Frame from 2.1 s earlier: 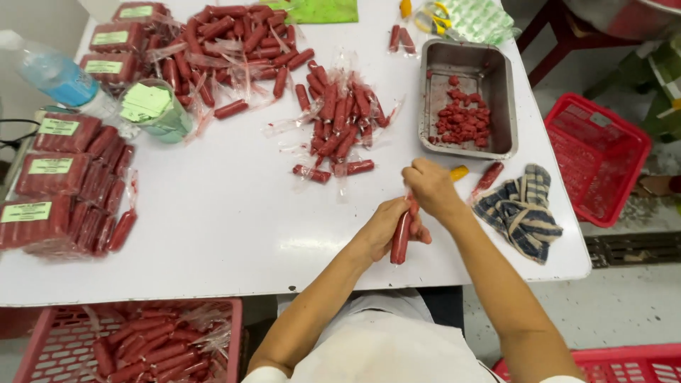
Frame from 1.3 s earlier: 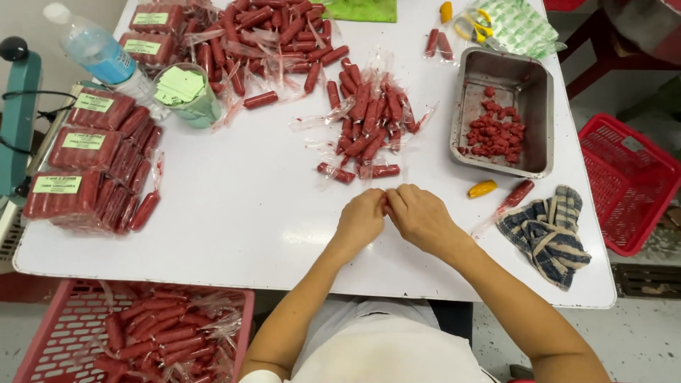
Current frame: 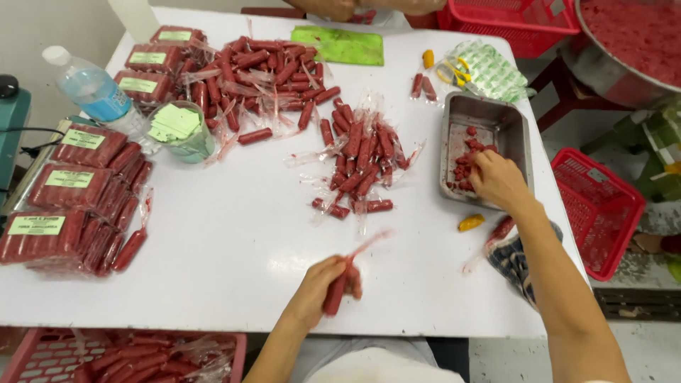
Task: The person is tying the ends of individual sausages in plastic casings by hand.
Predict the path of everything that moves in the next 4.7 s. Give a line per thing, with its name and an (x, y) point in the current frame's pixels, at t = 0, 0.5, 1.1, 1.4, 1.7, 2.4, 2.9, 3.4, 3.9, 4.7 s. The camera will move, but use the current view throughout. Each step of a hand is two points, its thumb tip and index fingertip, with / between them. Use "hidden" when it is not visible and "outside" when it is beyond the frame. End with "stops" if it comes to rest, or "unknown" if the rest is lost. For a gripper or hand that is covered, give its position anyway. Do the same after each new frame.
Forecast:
red sausage in plastic casing: (336, 289) (362, 285) (389, 280) (415, 276) (411, 274) (405, 274) hidden hidden hidden hidden
red sausage in plastic casing: hidden hidden hidden hidden hidden hidden hidden (360, 226) (420, 296) (326, 254)
left hand: (348, 266)/(354, 276) (395, 261)/(400, 260) (386, 272)/(384, 267) (408, 272)/(408, 276) (406, 267)/(409, 268) (410, 277)/(407, 275) (417, 284)/(416, 283) (248, 309)/(236, 304) (433, 269)/(438, 282) (354, 259)/(354, 260)
right hand: (482, 174)/(476, 166) (423, 254)/(418, 252) (396, 270)/(395, 273) (418, 274)/(414, 265) (415, 272)/(411, 266) (409, 260)/(406, 264) (440, 246)/(439, 248) (357, 225)/(352, 224) (440, 244)/(444, 250) (379, 260)/(374, 260)

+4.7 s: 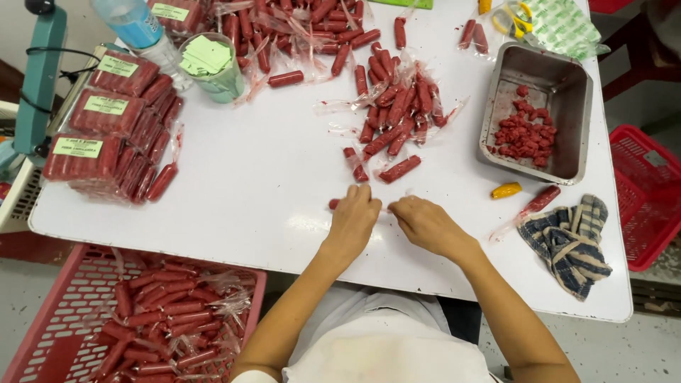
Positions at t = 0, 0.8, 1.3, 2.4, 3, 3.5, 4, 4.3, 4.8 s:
red sausage in plastic casing: (345, 204) (416, 205) (413, 240) (419, 234) (409, 225) hidden hidden hidden hidden
red sausage in plastic casing: (400, 169) (400, 169) (400, 169) (400, 169) (400, 169) (396, 171) (425, 225) (412, 239) (404, 242)
left hand: (372, 212)/(373, 213) (408, 225)/(413, 220) (422, 229)/(419, 226) (427, 222)/(424, 228) (420, 222)/(416, 223) (308, 229)/(307, 228) (413, 210)/(406, 204) (420, 217)/(423, 208) (418, 218)/(424, 231)
right hand: (399, 214)/(394, 214) (425, 231)/(423, 234) (430, 225)/(420, 227) (427, 221)/(424, 217) (425, 210)/(422, 214) (409, 174)/(400, 164) (422, 238)/(430, 235) (434, 223)/(417, 210) (423, 200)/(425, 206)

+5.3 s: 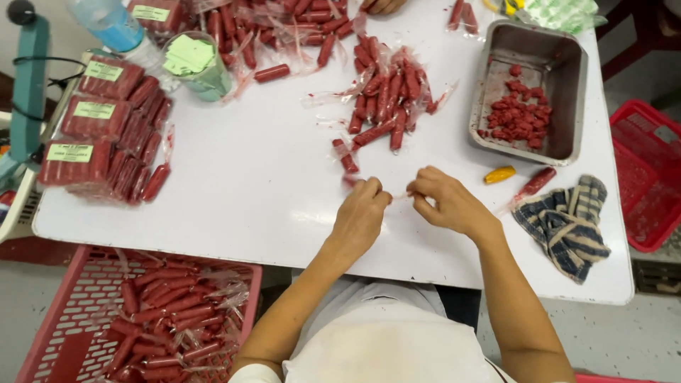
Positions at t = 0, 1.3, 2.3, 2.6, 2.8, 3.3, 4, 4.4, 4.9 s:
red sausage in plastic casing: (358, 184) (384, 217) (398, 227) (391, 207) (380, 202) hidden hidden hidden hidden
red sausage in plastic casing: (373, 132) (373, 132) (373, 132) (373, 132) (373, 132) (373, 132) (402, 194) (355, 200) (411, 211)
left hand: (383, 205)/(385, 208) (391, 198)/(388, 197) (401, 203)/(403, 208) (401, 205)/(395, 207) (384, 200)/(382, 195) (227, 255)/(222, 254) (405, 178)/(412, 189) (350, 188)/(360, 196) (430, 187)/(426, 202)
right hand: (414, 193)/(414, 200) (400, 199)/(392, 191) (411, 202)/(407, 200) (405, 190)/(399, 198) (392, 180)/(387, 188) (347, 170)/(324, 161) (428, 145)/(419, 148) (357, 197)/(341, 175) (434, 188)/(446, 190)

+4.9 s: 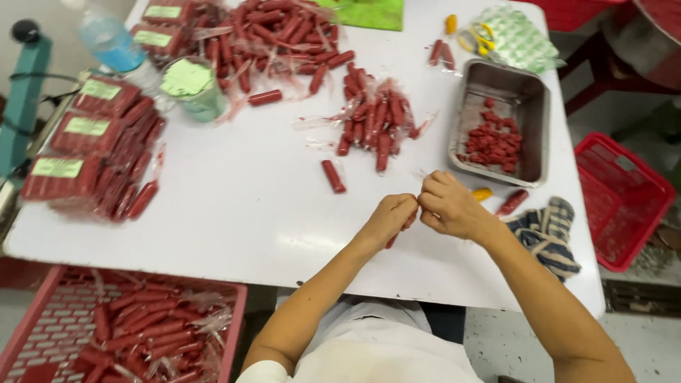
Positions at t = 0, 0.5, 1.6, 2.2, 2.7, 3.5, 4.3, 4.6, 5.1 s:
red sausage in plastic casing: (397, 230) (387, 229) (382, 246) (369, 246) (377, 232) (381, 227) hidden hidden hidden
red sausage in plastic casing: (333, 177) (333, 177) (333, 177) (333, 177) (333, 177) (333, 177) (339, 187) (389, 244) (371, 237)
left hand: (415, 205)/(411, 220) (411, 201)/(409, 213) (384, 229)/(382, 224) (369, 225)/(367, 224) (373, 224)/(376, 225) (373, 221)/(374, 222) (340, 197)/(330, 180) (401, 208)/(403, 229) (347, 233)/(346, 225)
right hand: (418, 206)/(430, 208) (485, 167)/(487, 157) (395, 226)/(386, 230) (375, 229)/(372, 224) (381, 226)/(377, 221) (386, 193)/(383, 201) (355, 182)/(352, 184) (412, 181)/(397, 185) (353, 223)/(347, 223)

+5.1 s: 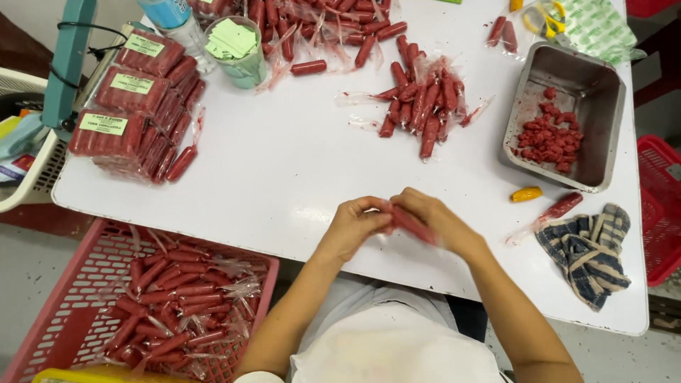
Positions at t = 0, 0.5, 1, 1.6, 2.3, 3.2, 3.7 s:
red sausage in plastic casing: (413, 224) (422, 208) (401, 226) (428, 224) (330, 204) hidden hidden
red sausage in plastic casing: (429, 136) (429, 136) (429, 136) (429, 136) (426, 133) (452, 218) (393, 215)
left hand: (391, 219)/(391, 210) (422, 214)/(419, 210) (405, 207)/(401, 205) (429, 219)/(430, 220) (333, 202)/(334, 199) (476, 181)/(477, 199) (397, 216)/(403, 215)
right hand: (399, 209)/(392, 208) (430, 210)/(423, 210) (410, 212)/(406, 205) (429, 206)/(426, 208) (422, 146)/(419, 134) (484, 156)/(489, 166) (428, 199)/(423, 202)

